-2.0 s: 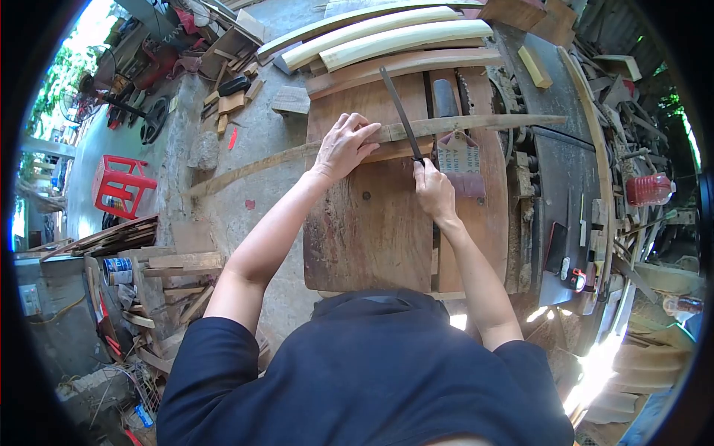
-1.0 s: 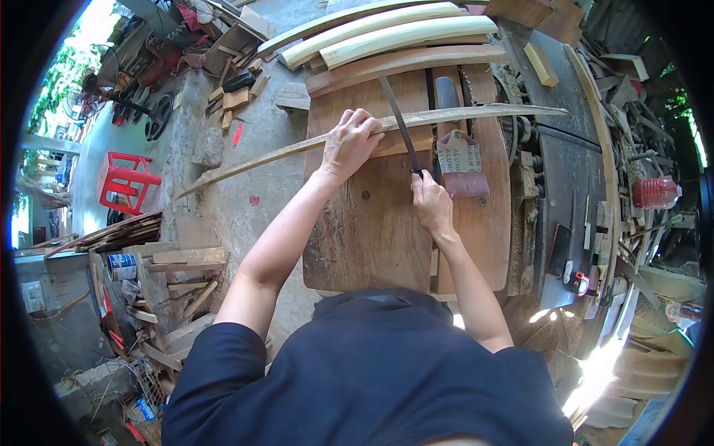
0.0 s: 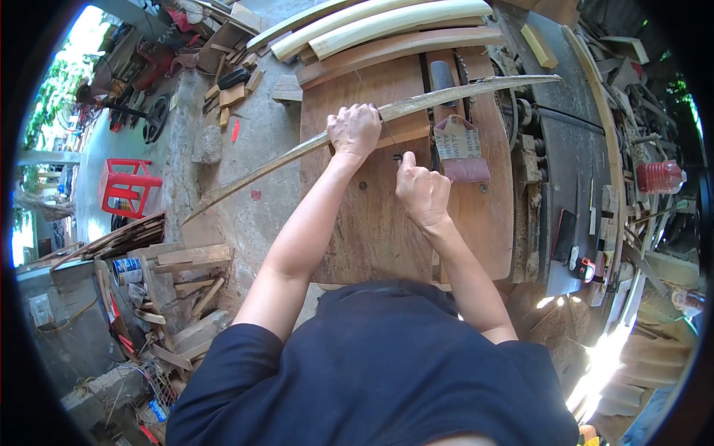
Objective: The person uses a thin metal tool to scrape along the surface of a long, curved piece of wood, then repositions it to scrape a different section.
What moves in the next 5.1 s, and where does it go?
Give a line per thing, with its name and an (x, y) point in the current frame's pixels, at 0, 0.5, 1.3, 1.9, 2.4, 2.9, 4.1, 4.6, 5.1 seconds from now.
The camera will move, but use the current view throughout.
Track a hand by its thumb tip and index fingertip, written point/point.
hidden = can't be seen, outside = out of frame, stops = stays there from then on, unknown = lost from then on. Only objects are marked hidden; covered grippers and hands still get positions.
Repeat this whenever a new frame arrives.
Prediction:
thin metal blade with black handle: (383, 123) (372, 107) (376, 107) (385, 123) (378, 108) (377, 108) (377, 103) (386, 119) (378, 109)
right hand: (407, 167)/(411, 171) (399, 144)/(399, 147) (397, 144)/(400, 148) (404, 165)/(407, 166) (400, 151)/(403, 155) (400, 153)/(403, 155) (396, 142)/(401, 148) (403, 163)/(406, 167) (398, 146)/(402, 150)

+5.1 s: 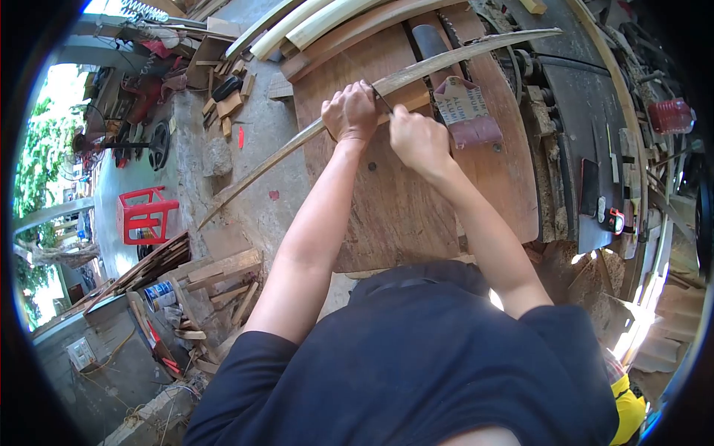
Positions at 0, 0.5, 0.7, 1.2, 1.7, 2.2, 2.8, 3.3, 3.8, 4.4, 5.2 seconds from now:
thin metal blade with black handle: (369, 86) (360, 72) (379, 94) (372, 86) (359, 71) (360, 72) (376, 92) (360, 73) (360, 69) (376, 90) (376, 89)
right hand: (398, 119)/(404, 123) (386, 107)/(396, 111) (402, 133)/(410, 139) (400, 121)/(404, 124) (390, 109)/(398, 113) (391, 109)/(398, 113) (402, 127)/(409, 131) (389, 108)/(397, 112) (391, 108)/(396, 112) (402, 128)/(410, 133) (404, 128)/(410, 131)

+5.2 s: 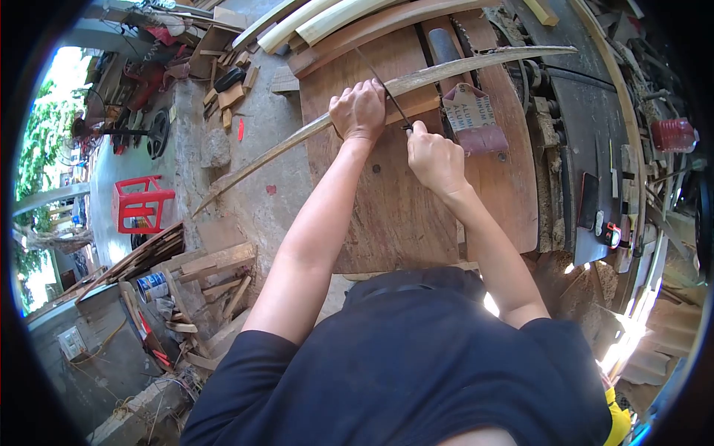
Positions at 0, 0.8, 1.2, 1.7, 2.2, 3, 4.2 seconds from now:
long curved tapered wood strip: (388, 89) (391, 88) (391, 88) (390, 88) (380, 97) (350, 130) (350, 130)
thin metal blade with black handle: (387, 91) (387, 91) (386, 89) (388, 92) (372, 74) (529, 89) (453, 94)
left hand: (374, 82)/(370, 94) (374, 81)/(370, 94) (376, 82)/(372, 94) (375, 82)/(371, 95) (372, 83)/(362, 73) (569, 417)/(567, 418) (502, 333)/(512, 319)
right hand: (412, 132)/(418, 135) (415, 131)/(418, 133) (410, 126)/(417, 130) (417, 133)/(420, 134) (401, 101)/(407, 109) (571, 142)/(575, 160) (490, 136)/(495, 142)

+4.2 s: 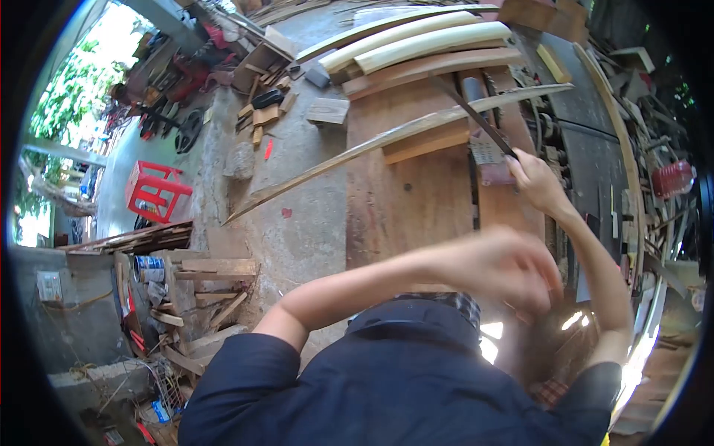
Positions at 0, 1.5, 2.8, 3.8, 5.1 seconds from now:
long curved tapered wood strip: (404, 130) (435, 118) stops
thin metal blade with black handle: (483, 124) (427, 116) (429, 115) (424, 109) (426, 107)
left hand: (532, 289)/(538, 282) (418, 113)/(409, 129) (416, 106)/(409, 122) stops
right hand: (510, 158)/(513, 167) (444, 144)/(446, 147) (448, 148)/(449, 150) (439, 134)/(443, 138) (448, 148)/(449, 150)

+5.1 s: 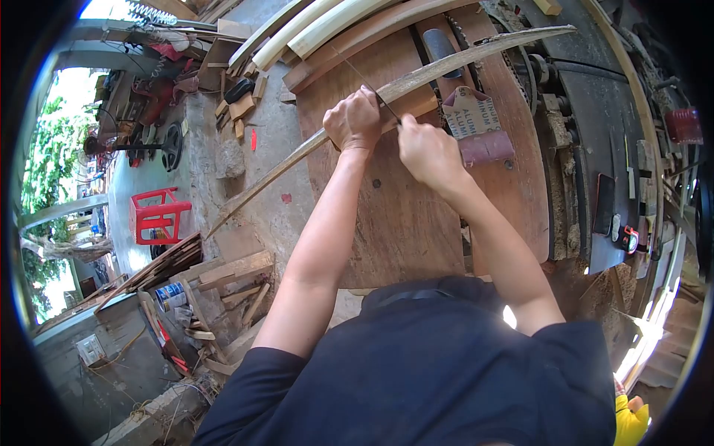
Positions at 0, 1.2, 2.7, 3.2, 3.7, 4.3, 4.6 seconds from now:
thin metal blade with black handle: (371, 88) (380, 98) (370, 82) (384, 100) (376, 91) (372, 86) (365, 78)
right hand: (410, 135)/(413, 134) (410, 137)/(416, 137) (406, 127)/(410, 128) (416, 139)/(417, 139) (407, 129)/(411, 129) (412, 132)/(415, 131) (399, 117)/(402, 116)

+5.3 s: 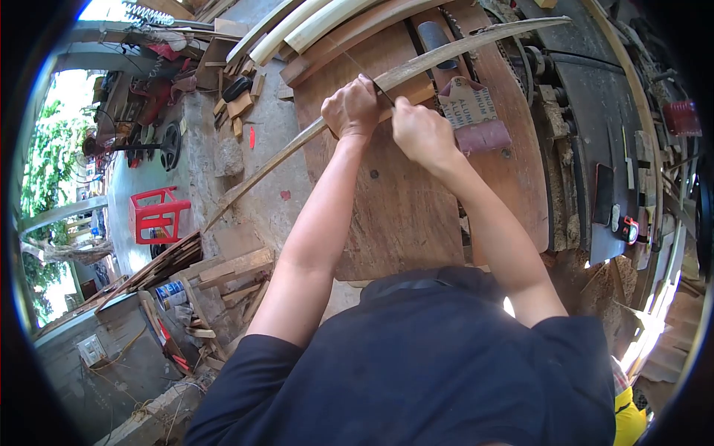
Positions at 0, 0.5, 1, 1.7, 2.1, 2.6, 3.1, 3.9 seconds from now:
thin metal blade with black handle: (373, 81) (361, 69) (374, 83) (361, 67) (360, 66) (364, 68) (377, 83) (456, 51)
right hand: (404, 117)/(407, 116) (391, 101)/(399, 105) (405, 117)/(410, 117) (394, 103)/(402, 105) (391, 99)/(398, 102) (397, 106)/(404, 108) (405, 117)/(409, 118) (473, 113)/(472, 112)

